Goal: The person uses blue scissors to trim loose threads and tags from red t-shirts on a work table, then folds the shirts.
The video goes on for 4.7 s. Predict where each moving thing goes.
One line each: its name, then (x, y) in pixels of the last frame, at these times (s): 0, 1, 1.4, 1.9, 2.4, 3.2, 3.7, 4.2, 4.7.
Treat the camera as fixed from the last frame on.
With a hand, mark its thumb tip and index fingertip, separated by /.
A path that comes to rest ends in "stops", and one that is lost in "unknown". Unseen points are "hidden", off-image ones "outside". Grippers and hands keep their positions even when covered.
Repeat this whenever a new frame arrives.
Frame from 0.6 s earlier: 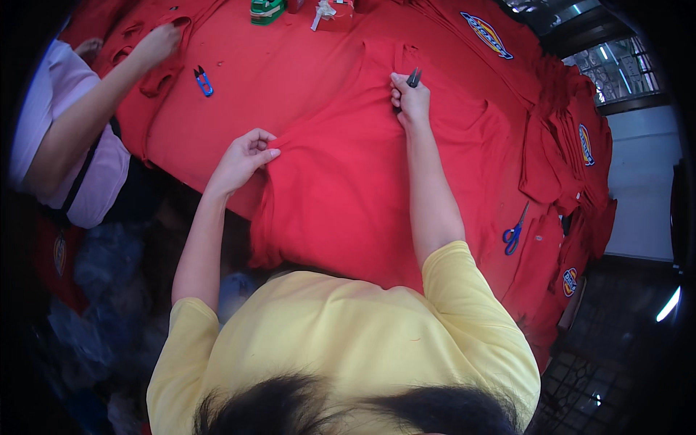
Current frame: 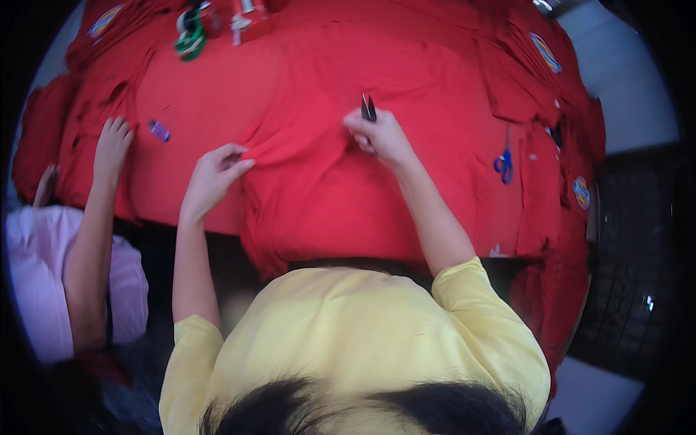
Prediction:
red t-shirt: (353, 174) (401, 159) (400, 157) (395, 161) (380, 160) (363, 149) (374, 148) (378, 143) (382, 144)
left hand: (252, 163)/(245, 157) (448, 60)/(432, 48) (380, 46)/(385, 39) (281, 136)/(268, 118) (371, 79)/(364, 70) (179, 130)/(177, 144) (382, 72)/(384, 76) (385, 72)/(378, 74) (393, 73)/(386, 70)
right hand: (349, 124)/(352, 129) (471, 180)/(476, 176) (449, 197)/(453, 189) (486, 205)/(486, 202) (425, 195)/(433, 180) (426, 131)/(425, 128) (408, 99)/(415, 95) (409, 84)/(413, 81) (406, 77)/(409, 76)

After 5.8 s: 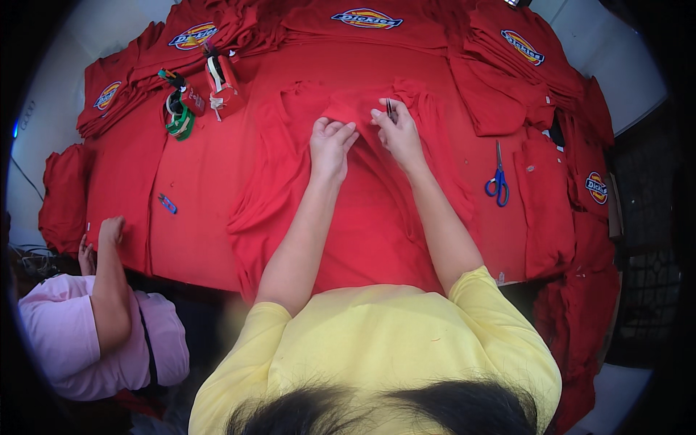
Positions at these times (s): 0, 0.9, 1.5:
black thread snips: (389, 111) (375, 117) (371, 131)
right hand: (375, 114)/(377, 112) (362, 117)/(367, 118) (364, 135)/(371, 129)

